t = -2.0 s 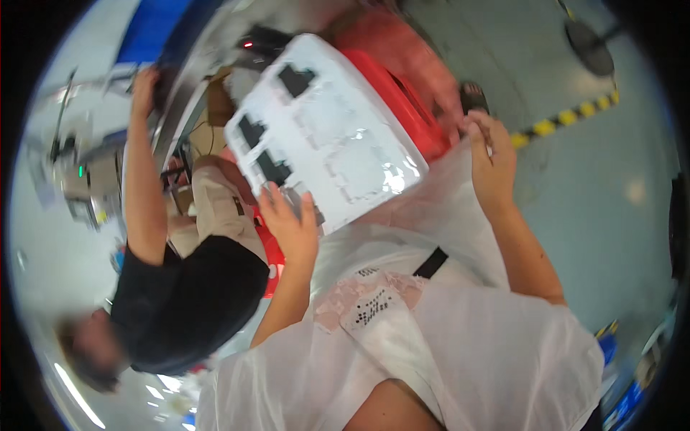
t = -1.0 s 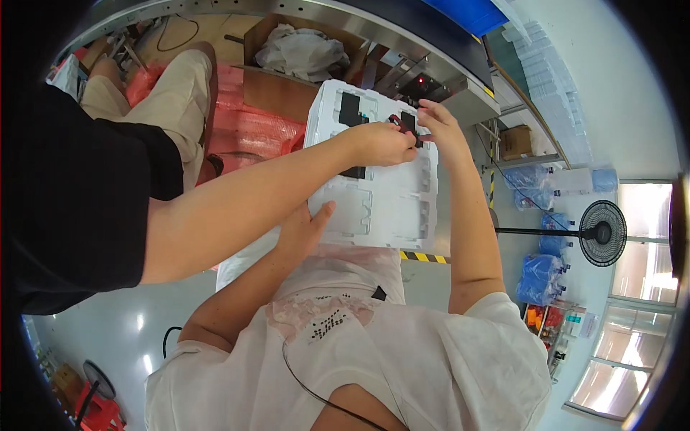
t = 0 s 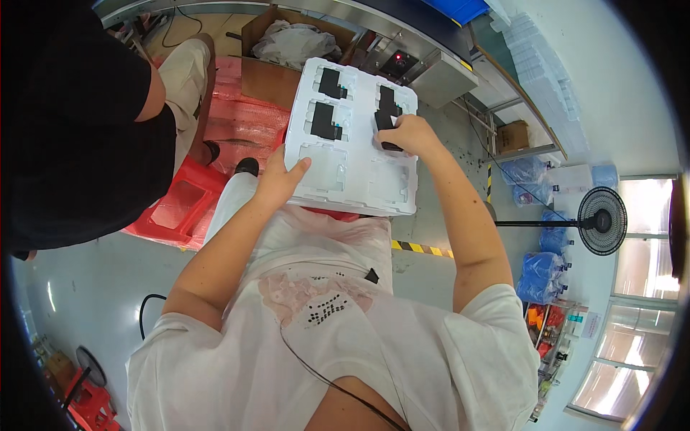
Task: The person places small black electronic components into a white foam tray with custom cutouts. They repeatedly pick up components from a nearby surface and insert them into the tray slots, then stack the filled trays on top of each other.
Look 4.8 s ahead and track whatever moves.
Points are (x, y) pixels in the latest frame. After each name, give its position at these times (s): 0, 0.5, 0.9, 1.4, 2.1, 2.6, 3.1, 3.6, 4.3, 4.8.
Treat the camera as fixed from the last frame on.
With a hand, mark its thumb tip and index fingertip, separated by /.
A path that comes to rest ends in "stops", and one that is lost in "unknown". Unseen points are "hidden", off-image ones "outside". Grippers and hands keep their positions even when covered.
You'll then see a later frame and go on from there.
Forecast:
black electronic component: (386, 129) (349, 147) (323, 165) (320, 168) (315, 169) (315, 169) hidden hidden hidden hidden
black electronic component: (386, 129) (350, 149) (390, 161) (383, 178) (383, 180) (383, 180) hidden hidden hidden hidden
white six-slot tray: hidden hidden hidden (183, 1) (183, 1) (295, 21) (358, 143) (352, 134) (358, 134) (358, 134)
left hand: (309, 161)/(301, 147) (304, 154)/(296, 146) (329, 178)/(322, 148) (324, 183)/(325, 158) (313, 65)/(291, 51) (241, 39)/(250, 36) (302, 161)/(296, 147) (321, 159)/(309, 145) (320, 213)/(304, 194) (306, 205)/(301, 192)
right hand: (378, 140)/(396, 140) (339, 157)/(364, 159) (371, 171)/(402, 171) (378, 189)/(397, 165) (377, 190)/(390, 171) (394, 187)/(402, 171) (417, 151)/(429, 143) (424, 135)/(424, 145) (436, 188)/(423, 195) (457, 177)/(445, 188)

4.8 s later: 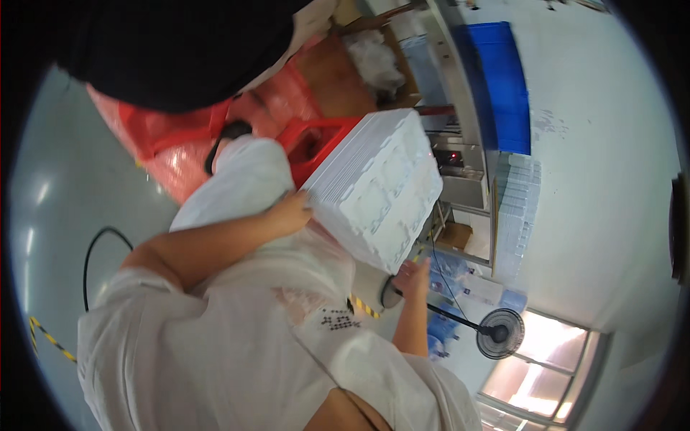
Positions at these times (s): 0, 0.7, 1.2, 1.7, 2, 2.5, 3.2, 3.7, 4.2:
black electronic component: hidden hidden hidden (399, 138) (399, 143) (413, 141) stops
black electronic component: hidden (487, 95) (504, 157) (421, 176) (424, 180) stops
black electronic component: hidden hidden hidden hidden hidden hidden (483, 154) (406, 203) (414, 208)
left hand: (308, 212)/(305, 196) (492, 61)/(487, 44) (497, 80)/(493, 68) (407, 129)/(412, 121) (395, 149)/(409, 134) (471, 108)/(480, 102) (495, 84)/(489, 75) (388, 162)/(399, 154) (374, 176)/(397, 152)
right hand: (426, 258)/(408, 259) (483, 94)/(484, 106) (509, 153)/(510, 154) (426, 175)/(431, 165) (404, 197)/(412, 185) (507, 124)/(501, 126) (494, 160)/(499, 157) (413, 206)/(417, 199) (425, 208)/(422, 203)

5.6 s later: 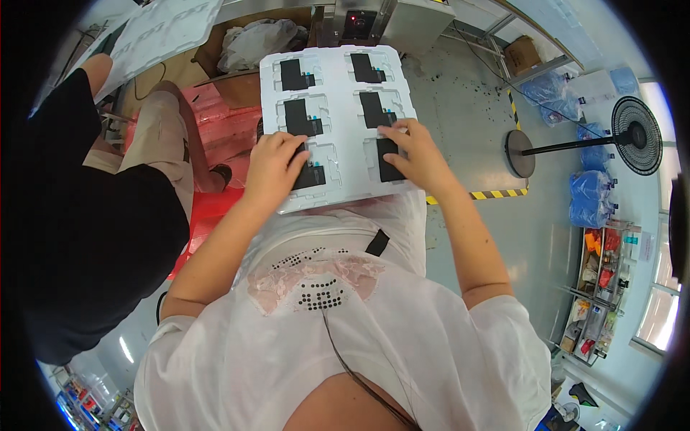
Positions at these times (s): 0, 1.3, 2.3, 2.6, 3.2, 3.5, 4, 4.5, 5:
white six-slot tray: (160, 34) (256, 40) (344, 119) stops
black electronic component: hidden hidden hidden hidden outside (380, 63) (366, 71) stops
left hand: (304, 152)/(304, 139) (182, 72)/(199, 65) (279, 109)/(268, 100) outside outside (297, 60)/(301, 53) (293, 52)/(303, 47) (302, 80)/(295, 50) outside
right hand: (388, 154)/(387, 131) (438, 158)/(435, 151) (417, 118)/(419, 126) outside outside (378, 57)/(368, 47) (371, 97)/(366, 82) (361, 28)/(364, 13) outside

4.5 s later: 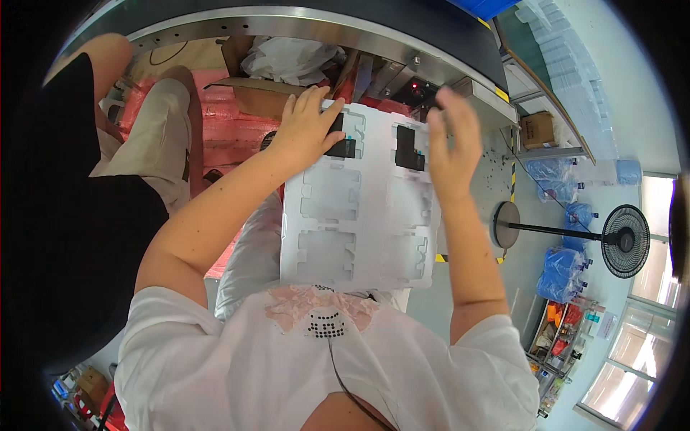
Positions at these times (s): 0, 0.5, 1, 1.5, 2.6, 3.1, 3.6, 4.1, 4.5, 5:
black electronic component: hidden outside (437, 94) (406, 199) (404, 201) (404, 201) (404, 201) (404, 201) (404, 201) hidden
black electronic component: hidden hidden hidden hidden outside (443, 77) (398, 252) (398, 253) (398, 253) hidden
white six-slot tray: hidden hidden hidden hidden (160, 22) (160, 22) (160, 22) (160, 22) (275, 46) (364, 228)
left hand: (338, 135)/(342, 98) (369, 35)/outside outside (331, 166)/(335, 159) outside outside (330, 236)/(334, 222) (324, 244)/(315, 220) (274, 21)/(297, 30) (295, 175)/(282, 162)
right hand: (429, 116)/(439, 99) outside/(439, 1) (458, 99)/(457, 79) (408, 223)/(405, 210) outside (466, 83)/(464, 62) (404, 261)/(406, 244) (400, 290)/(405, 274) (407, 283)/(418, 269) (458, 231)/(464, 220)

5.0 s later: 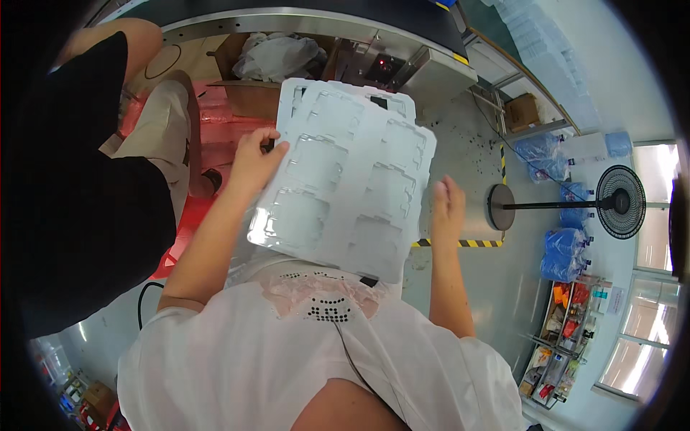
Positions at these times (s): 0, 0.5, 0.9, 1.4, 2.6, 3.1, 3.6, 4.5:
white six-slot tray: (347, 183) (353, 159) (354, 161) (344, 148) (354, 163) stops
black electronic component: hidden hidden hidden hidden (426, 102) (414, 125) (393, 109) (393, 120)
left hand: (284, 145)/(272, 138) (287, 144)/(281, 127) (293, 148)/(284, 132) (287, 130)/(273, 112) (411, 6)/outside (430, 24)/(438, 14) (350, 83)/(324, 103) (327, 106)/(306, 117)
right hand: (441, 187)/(447, 179) (413, 140)/(419, 149) (420, 149)/(422, 160) (446, 93)/(449, 115) (431, 93)/(431, 83) (421, 113)/(422, 103) (395, 120)/(397, 102) outside

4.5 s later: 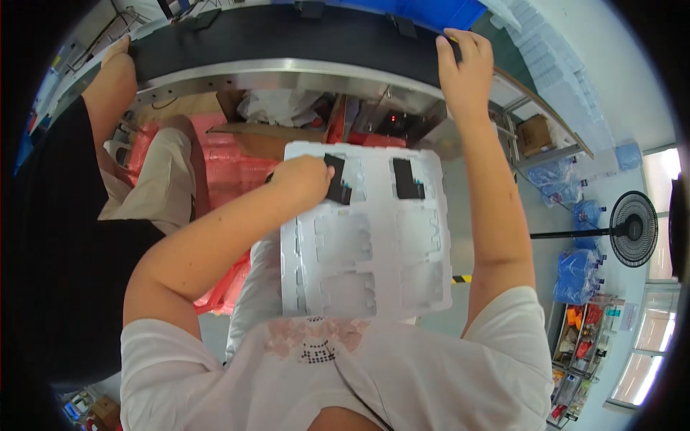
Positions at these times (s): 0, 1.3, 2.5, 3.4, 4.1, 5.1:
black electronic component: (453, 47) (401, 246) stops
black electronic component: hidden hidden (450, 45) (395, 307) stops
left hand: (334, 171)/(313, 182) (329, 216)/(330, 206) (308, 10)/(290, 5) (311, 271)/(311, 251) (341, 159)/(348, 140) (327, 200)/(333, 166)
right hand: (440, 42)/(447, 30) (419, 249)/(430, 240) (447, 45)/(455, 42) (388, 318)/(392, 301) (428, 300)/(431, 289) (423, 282)/(442, 271)

